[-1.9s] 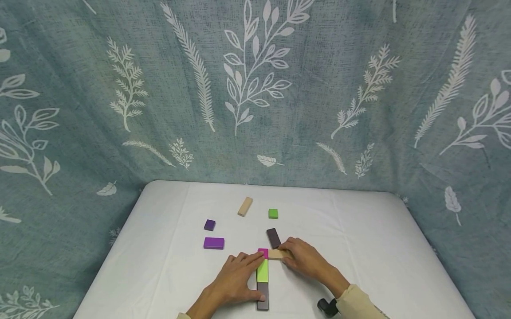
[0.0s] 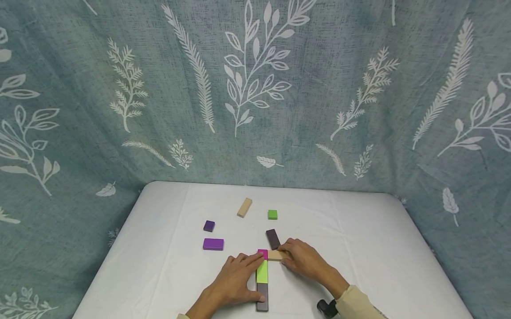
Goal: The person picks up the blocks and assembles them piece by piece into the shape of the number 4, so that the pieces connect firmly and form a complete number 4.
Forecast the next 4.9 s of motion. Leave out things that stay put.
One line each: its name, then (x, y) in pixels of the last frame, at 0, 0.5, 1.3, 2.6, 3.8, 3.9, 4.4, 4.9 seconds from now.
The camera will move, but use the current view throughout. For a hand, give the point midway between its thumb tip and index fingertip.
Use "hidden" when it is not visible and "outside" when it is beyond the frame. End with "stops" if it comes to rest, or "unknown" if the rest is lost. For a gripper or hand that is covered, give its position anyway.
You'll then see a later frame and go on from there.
right hand: (285, 252) (285, 250) (284, 237) (279, 235) stops

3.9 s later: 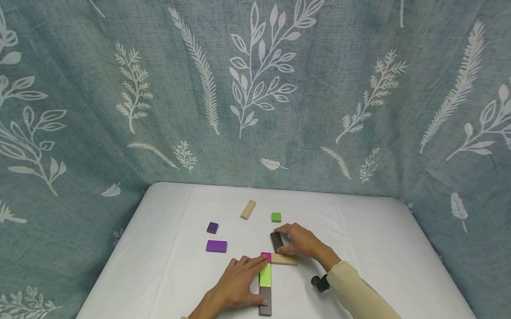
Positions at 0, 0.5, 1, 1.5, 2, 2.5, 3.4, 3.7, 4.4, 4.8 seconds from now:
dark brown rectangular block: (277, 242) (278, 242) (279, 240) (278, 239) (272, 238) (267, 240) stops
right hand: (281, 238) (282, 238) (284, 237) (283, 235) (277, 235) (271, 236) stops

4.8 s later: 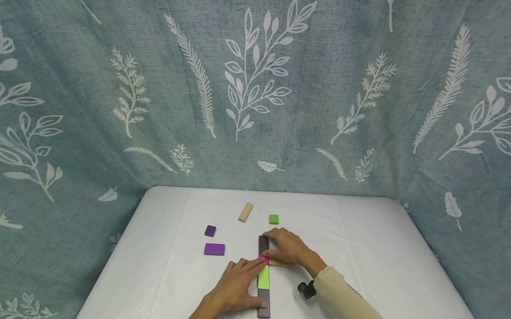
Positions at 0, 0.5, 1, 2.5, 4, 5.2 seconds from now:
left hand: (273, 278) (273, 278) (273, 278) (273, 277) (269, 273) (231, 246)
right hand: (269, 242) (268, 240) (273, 245) (270, 268) unknown

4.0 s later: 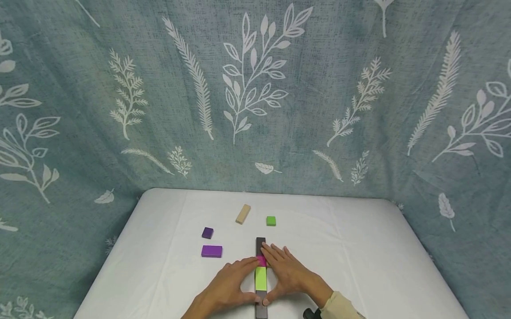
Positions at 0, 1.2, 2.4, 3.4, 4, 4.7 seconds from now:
purple rectangular block: (212, 252) (212, 252) (213, 251) (217, 252) (232, 258) (243, 260)
left hand: (266, 274) (228, 248) (225, 247) (229, 249) (244, 253) (255, 255)

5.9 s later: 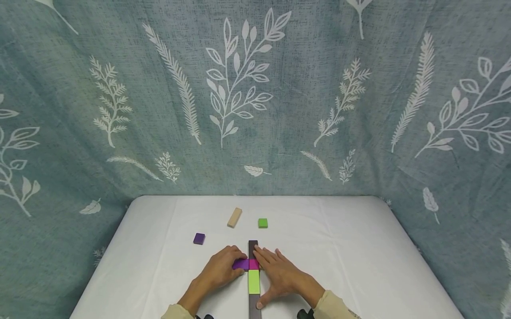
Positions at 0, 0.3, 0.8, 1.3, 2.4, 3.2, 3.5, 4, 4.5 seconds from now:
left hand: (251, 260) (251, 260) (252, 260) (252, 260) (229, 238) (210, 226) (205, 224) (203, 226) (204, 231)

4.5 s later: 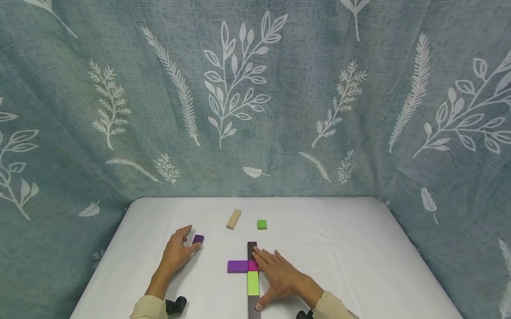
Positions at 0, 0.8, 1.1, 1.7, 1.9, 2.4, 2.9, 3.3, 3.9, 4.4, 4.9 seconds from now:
small dark purple square block: (198, 240) (199, 240) (199, 241) (202, 243) (205, 245) (213, 251) (220, 258) (221, 262) (223, 265) stops
left hand: (203, 233) (208, 237) (208, 238) (211, 241) (214, 242) (222, 248) (229, 255) (231, 258) stops

